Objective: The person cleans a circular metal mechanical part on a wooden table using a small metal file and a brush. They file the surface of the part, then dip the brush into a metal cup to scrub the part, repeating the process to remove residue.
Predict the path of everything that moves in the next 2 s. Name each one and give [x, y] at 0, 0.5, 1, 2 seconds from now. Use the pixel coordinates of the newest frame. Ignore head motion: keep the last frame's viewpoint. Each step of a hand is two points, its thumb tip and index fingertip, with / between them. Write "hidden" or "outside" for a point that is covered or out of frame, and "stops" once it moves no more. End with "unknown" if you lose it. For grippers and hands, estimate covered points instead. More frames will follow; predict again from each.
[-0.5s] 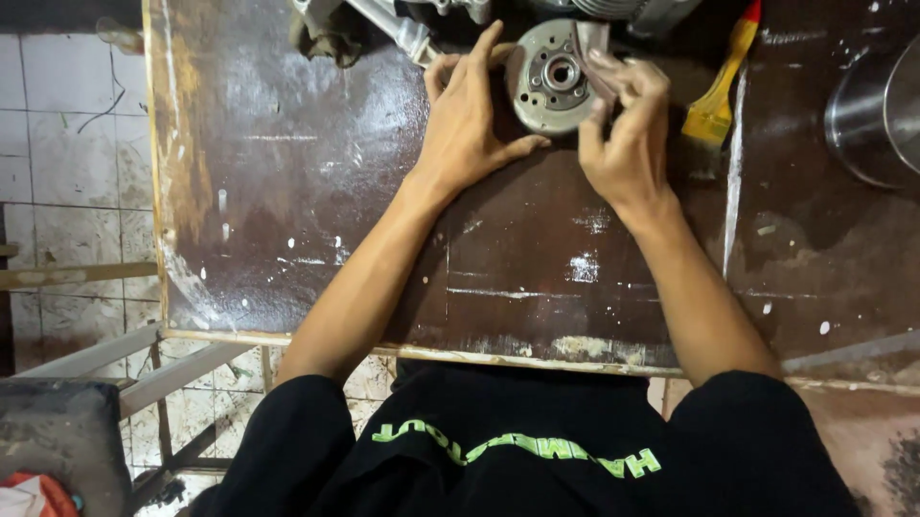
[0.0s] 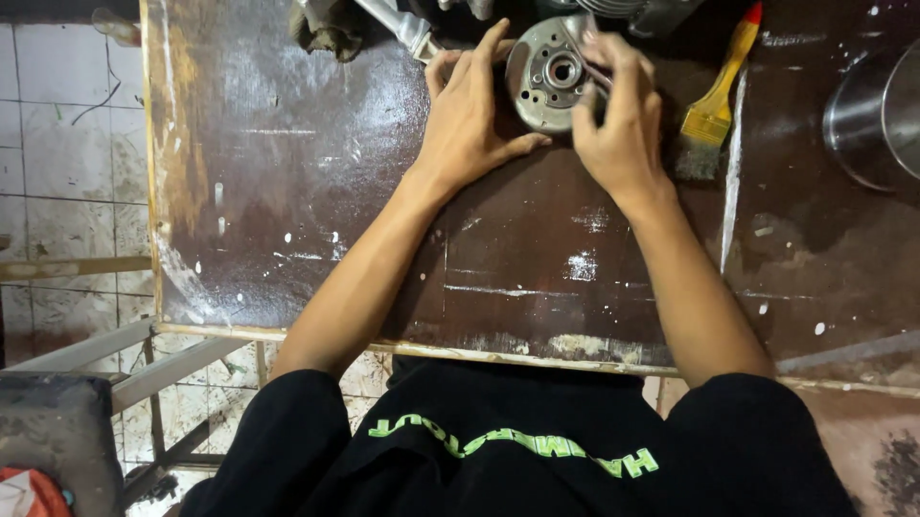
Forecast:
right hand: [597, 85]/[602, 37] [592, 81]/[610, 41] [601, 77]/[600, 57] [591, 74]/[603, 47]

